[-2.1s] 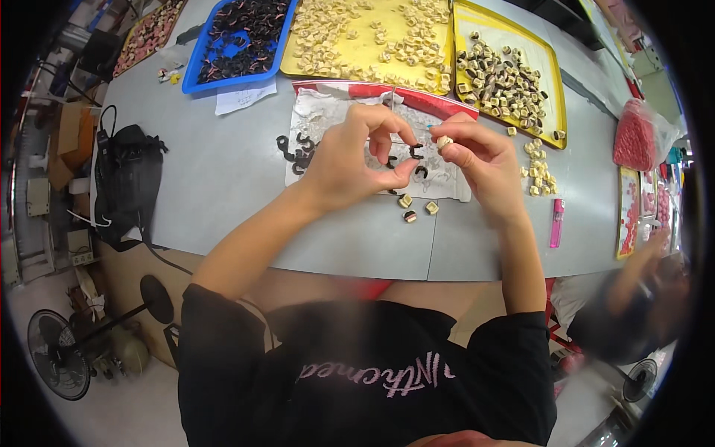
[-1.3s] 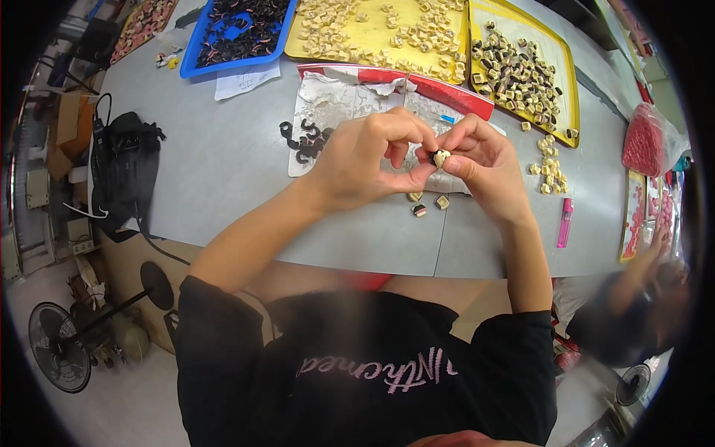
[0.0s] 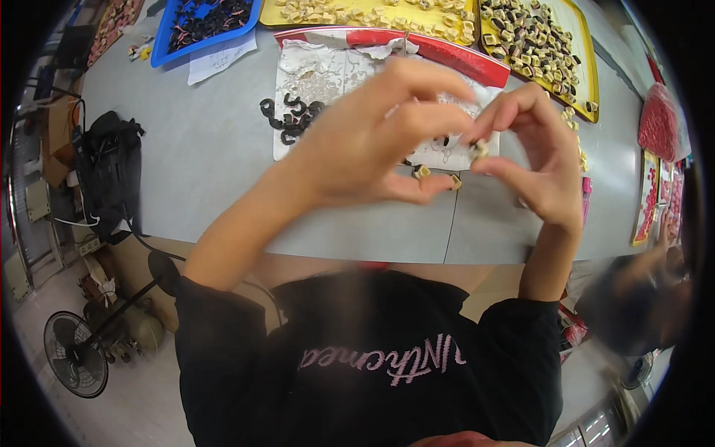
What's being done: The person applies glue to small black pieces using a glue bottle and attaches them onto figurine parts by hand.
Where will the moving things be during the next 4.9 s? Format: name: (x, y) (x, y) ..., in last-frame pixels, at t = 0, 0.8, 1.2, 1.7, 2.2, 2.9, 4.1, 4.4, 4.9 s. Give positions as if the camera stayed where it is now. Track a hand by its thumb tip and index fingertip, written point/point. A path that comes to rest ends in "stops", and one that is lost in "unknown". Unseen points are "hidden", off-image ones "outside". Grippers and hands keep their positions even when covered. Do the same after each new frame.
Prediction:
black C-shaped piece: (474, 149) (475, 179) stops
cream figurine part: (480, 149) (481, 180) stops
black C-shaped piece: (408, 125) (408, 125) (408, 125) (416, 134) (435, 117) (444, 114) (454, 178) (454, 183) (465, 173)
cream figurine part: hidden hidden hidden (544, 74) (477, 97) (470, 113) (463, 180) (463, 184) (472, 173)
left hand: (443, 175)/(462, 124) (394, 135)/(387, 124) (394, 132)/(398, 115) (404, 143)/(410, 117) (427, 132)/(411, 78) (433, 130)/(424, 80) (440, 202)/(462, 168) (439, 206)/(445, 178) (409, 175)/(412, 148)
right hand: (476, 169)/(497, 127) (553, 103)/(564, 101) (533, 99)/(545, 95) (542, 80)/(544, 66) (486, 105)/(483, 81) (470, 125)/(469, 95) (464, 184)/(471, 117) (466, 191)/(472, 119) (477, 185)/(475, 164)

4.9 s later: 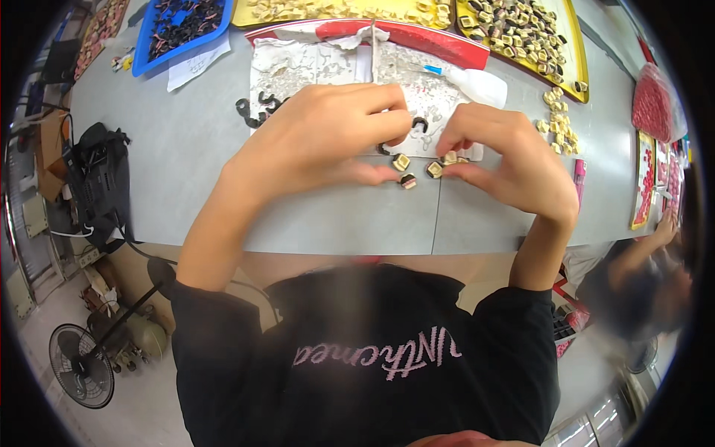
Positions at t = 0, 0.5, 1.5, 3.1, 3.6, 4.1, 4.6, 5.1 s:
cream figurine part: (450, 159) (449, 174) stops
black C-shaped piece: (383, 149) (383, 149) (389, 142) (430, 145) (430, 156) (429, 151) (428, 146) (427, 141)
cream figurine part: hidden hidden (548, 86) (438, 146) (434, 157) (432, 172) (431, 172) (436, 140)
left hand: (385, 165)/(384, 137) (370, 153)/(370, 135) (382, 151)/(390, 125) (421, 167)/(429, 129) (417, 186)/(407, 158) (414, 203)/(388, 182) (425, 203)/(422, 168) (426, 169)/(418, 105)
right hand: (458, 171)/(453, 149) (539, 98)/(549, 87) (549, 88)/(551, 82) (449, 154)/(459, 101) (443, 165)/(417, 118) (441, 185)/(417, 165) (437, 182)/(417, 166) (461, 125)/(406, 143)

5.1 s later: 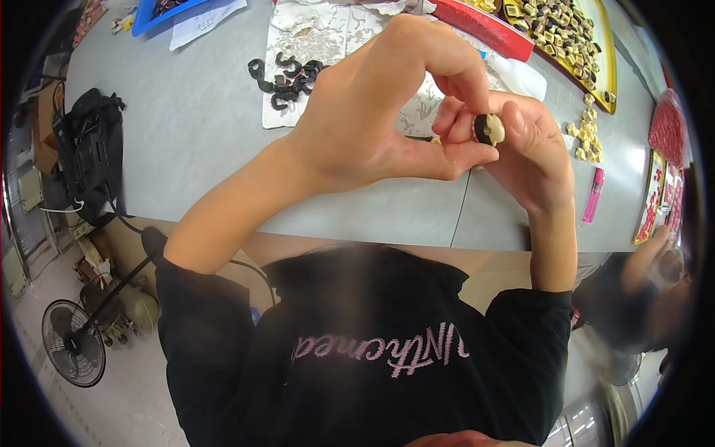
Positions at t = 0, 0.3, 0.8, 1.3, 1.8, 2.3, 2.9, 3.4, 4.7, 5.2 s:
black C-shaped piece: (481, 129) (485, 118) (526, 143) (510, 170) stops
cream figurine part: (494, 130) (496, 117) (530, 143) (506, 169) stops
black C-shaped piece: (463, 108) (463, 108) (463, 108) (463, 108) (463, 108) (448, 123) (470, 93) (475, 89) hidden (476, 168)
cream figurine part: hidden hidden hidden hidden hidden hidden (520, 84) (488, 91) (482, 154) (482, 164)
left hand: (466, 157)/(482, 86) (464, 155)/(459, 72) (442, 116)/(466, 92) (422, 113)/(469, 108) (421, 110)/(470, 99) (429, 125)/(473, 107) (454, 106)/(460, 63) (458, 108)/(475, 51) (462, 174)/(511, 138) (452, 196)/(500, 162)
right hand: (519, 117)/(452, 126) (523, 102)/(447, 110) (524, 151)/(534, 131) (589, 100)/(596, 96) (580, 87)/(594, 93) (582, 90)/(592, 91) (524, 95)/(522, 73) (499, 103)/(490, 73) (488, 164)/(491, 86) (487, 176)/(492, 92)

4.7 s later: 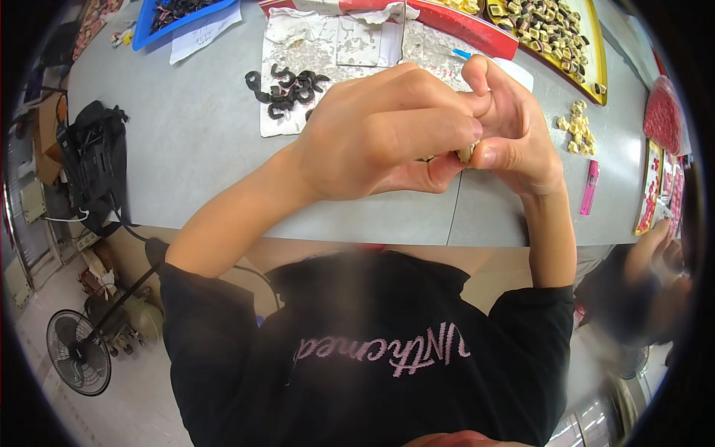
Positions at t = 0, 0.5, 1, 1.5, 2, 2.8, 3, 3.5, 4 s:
black C-shaped piece: hidden (459, 165) (455, 156) (465, 164) (475, 171) (476, 170) (461, 158) hidden hidden
cream figurine part: (467, 152) (468, 162) (466, 159) (476, 165) (486, 171) (487, 167) (472, 160) (456, 163) hidden
crumpled white tissue: hidden hidden hidden (528, 165) (501, 162) (512, 164) (518, 146) (531, 166) (542, 164)
left hand: (450, 173)/(489, 134) (442, 195)/(480, 157) (444, 196)/(418, 166) (448, 157)/(442, 132) (477, 177)/(449, 167) (472, 166)/(457, 155) (459, 161)/(461, 139) (457, 154)/(447, 130) (430, 135)/(409, 122)
right hand: (474, 162)/(474, 86) (473, 173)/(476, 92) (471, 169)/(476, 90) (530, 180)/(539, 163) (507, 165)/(504, 149) (523, 166)/(510, 154) (530, 159)/(523, 147) (515, 158)/(533, 141) (426, 173)/(472, 142)

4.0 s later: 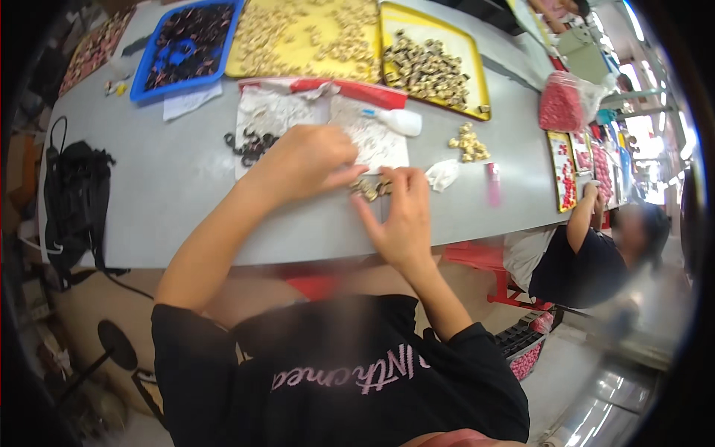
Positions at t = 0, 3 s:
right hand: (357, 201)/(386, 171) (611, 234)/(633, 239)

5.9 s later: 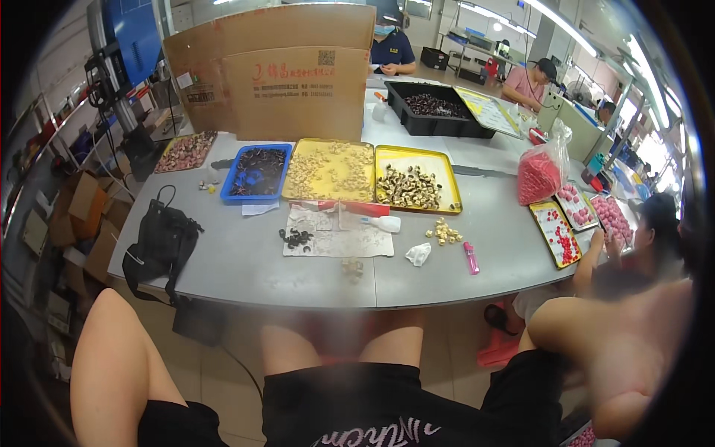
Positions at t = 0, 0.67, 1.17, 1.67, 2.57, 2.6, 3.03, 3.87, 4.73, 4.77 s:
glue bottle with blue nozzle: (387, 223) (387, 223) (381, 227) (383, 222) (383, 222) (383, 223) (384, 224) (391, 187) (381, 203) (381, 203)
black C-shaped piece: hidden hidden hidden hidden hidden hidden (311, 251) (351, 229) (352, 239) (352, 239)

